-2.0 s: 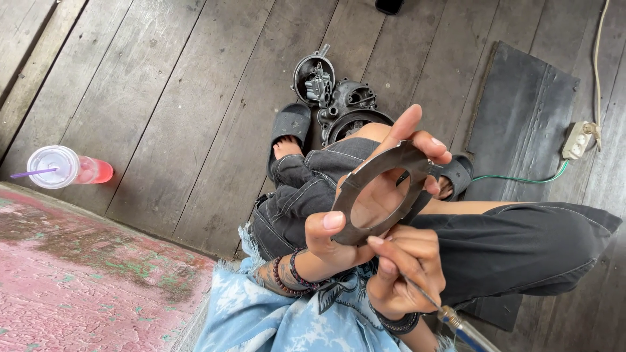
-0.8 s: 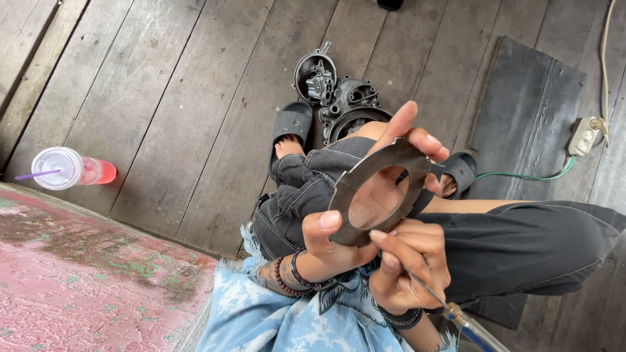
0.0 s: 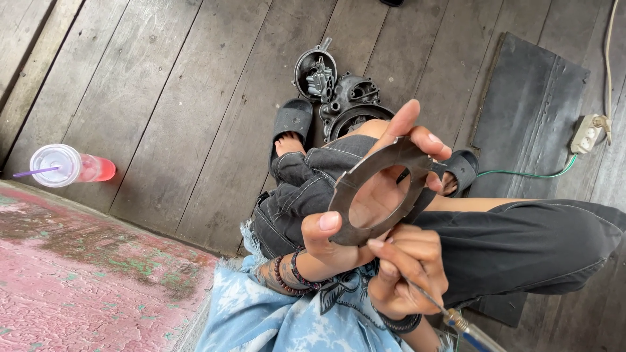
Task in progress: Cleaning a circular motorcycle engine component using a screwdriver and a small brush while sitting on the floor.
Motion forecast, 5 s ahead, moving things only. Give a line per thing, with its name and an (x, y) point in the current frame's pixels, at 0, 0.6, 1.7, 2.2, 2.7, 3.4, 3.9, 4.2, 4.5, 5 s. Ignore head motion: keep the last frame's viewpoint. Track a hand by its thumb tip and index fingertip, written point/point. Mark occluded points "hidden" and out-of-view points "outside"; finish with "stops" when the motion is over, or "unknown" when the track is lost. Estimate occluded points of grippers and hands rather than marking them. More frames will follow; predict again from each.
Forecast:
flat metal ring plate with tabs: (380, 192) (377, 192) (380, 191) (379, 193) (379, 193) (378, 194) (380, 194) (379, 193) (378, 197) (364, 214)
screwdriver with clear blue handle: (451, 316) (446, 317) (453, 315) (454, 313) (451, 319) (452, 317) (455, 313) (454, 311) (454, 308) (436, 314)
left hand: (332, 217)/(417, 112) (330, 219)/(414, 110) (333, 213)/(416, 108) (333, 219)/(415, 109) (333, 219)/(416, 109) (331, 220)/(411, 111) (333, 221)/(414, 111) (328, 218)/(408, 113) (331, 222)/(412, 113) (325, 260)/(397, 123)
right hand: (383, 252)/(375, 242) (380, 256)/(373, 247) (385, 253)/(376, 243) (387, 249)/(378, 240) (384, 257)/(375, 246) (383, 255)/(374, 245) (389, 252)/(380, 240) (387, 250)/(378, 238) (388, 238)/(380, 230) (384, 262)/(373, 247)

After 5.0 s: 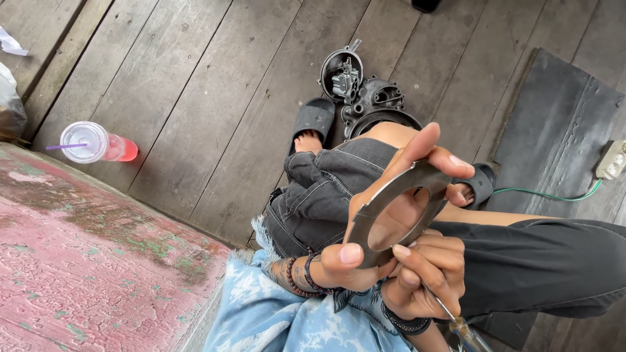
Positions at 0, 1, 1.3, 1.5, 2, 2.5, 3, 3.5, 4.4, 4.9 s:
flat metal ring plate with tabs: (399, 215) (331, 201) (303, 202) (296, 204) (278, 206) (293, 202) (338, 200) (385, 204) (392, 230) (392, 231)
screwdriver with clear blue handle: (457, 324) (427, 171) (429, 187) (412, 187) hidden hidden hidden hidden hidden hidden
red toothbrush: hidden (436, 167) (436, 167) (436, 167) (436, 167) (436, 167) (430, 167) (512, 157) (436, 249) (463, 262)
left hand: (359, 255)/(437, 130) (285, 232)/(298, 125) (258, 238)/(261, 130) (251, 241)/(251, 134) (229, 238)/(224, 136) (253, 241)/(245, 130) (291, 236)/(307, 134) (341, 247)/(364, 139) (417, 286)/(387, 233) (424, 293)/(390, 240)
right hand: (408, 267)/(396, 252) (418, 180)/(407, 188) (422, 186)/(411, 192) (409, 185)/(398, 192) (403, 186)/(407, 187) (391, 179)/(403, 170) (395, 173)/(403, 173) (472, 166)/(489, 166) (405, 269)/(414, 262) (438, 281)/(451, 276)

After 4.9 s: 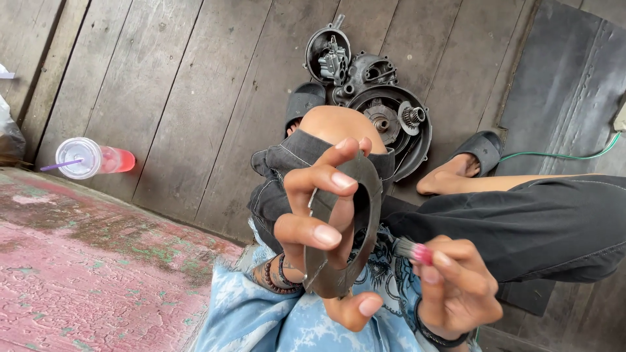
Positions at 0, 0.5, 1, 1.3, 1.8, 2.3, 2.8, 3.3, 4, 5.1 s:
flat metal ring plate with tabs: (342, 227) (342, 224) (389, 236) (391, 241) (410, 240) (396, 255) (383, 261) (396, 273) (392, 250) (394, 237)
red toothbrush: (422, 254) (458, 258) (444, 251) (460, 238) (494, 210) (513, 229) (498, 237) (520, 231) (406, 268) (371, 284)
left hand: (387, 289)/(332, 241) (340, 292)/(341, 217) (387, 284)/(421, 229) (353, 279)/(415, 246) (363, 279)/(435, 255) (352, 284)/(430, 272) (350, 292)/(431, 270) (382, 303)/(465, 250) (367, 283)/(447, 209) (346, 255)/(440, 194)
right hand: (423, 265)/(434, 260) (455, 265)/(459, 247) (448, 255)/(423, 247) (447, 224)/(441, 219) (456, 219)/(461, 221) (477, 247)/(488, 227) (442, 275)/(460, 244) (435, 265)/(475, 231) (417, 272)/(415, 265) (378, 282)/(384, 280)

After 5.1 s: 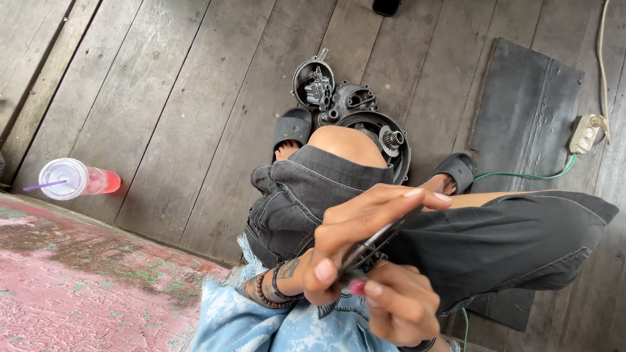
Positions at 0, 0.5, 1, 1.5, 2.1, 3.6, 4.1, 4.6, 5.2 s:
flat metal ring plate with tabs: (379, 242) (378, 248) (373, 236) (382, 220) (377, 216) (383, 230) (394, 249) (393, 246) (393, 233)
red toothbrush: (359, 287) (373, 281) (355, 291) (357, 260) (356, 238) (466, 238) (544, 210) (505, 216) (538, 229)
left hand: (336, 260)/(418, 203) (359, 286)/(429, 205) (352, 269)/(419, 196) (361, 257)/(390, 195) (354, 261)/(374, 194) (341, 243)/(410, 189) (350, 262)/(429, 225) (346, 268)/(425, 226) (361, 261)/(426, 184)
right hand: (366, 292)/(372, 288) (378, 281)/(382, 282) (361, 294)/(368, 293) (360, 261)/(365, 258) (360, 244)/(367, 237) (464, 242)/(454, 233) (464, 258)/(470, 213) (387, 271)/(423, 221) (427, 301)/(481, 229)

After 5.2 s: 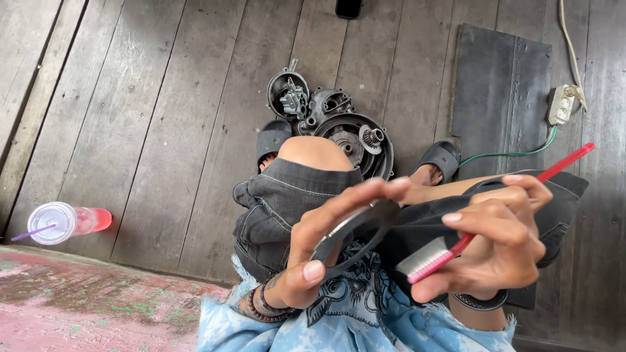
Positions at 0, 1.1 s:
flat metal ring plate with tabs: (352, 238) (416, 227)
red toothbrush: (501, 213) (413, 262)
left hand: (323, 269)/(380, 186) (407, 262)/(433, 180)
right hand: (407, 300)/(451, 221) (416, 244)/(430, 218)

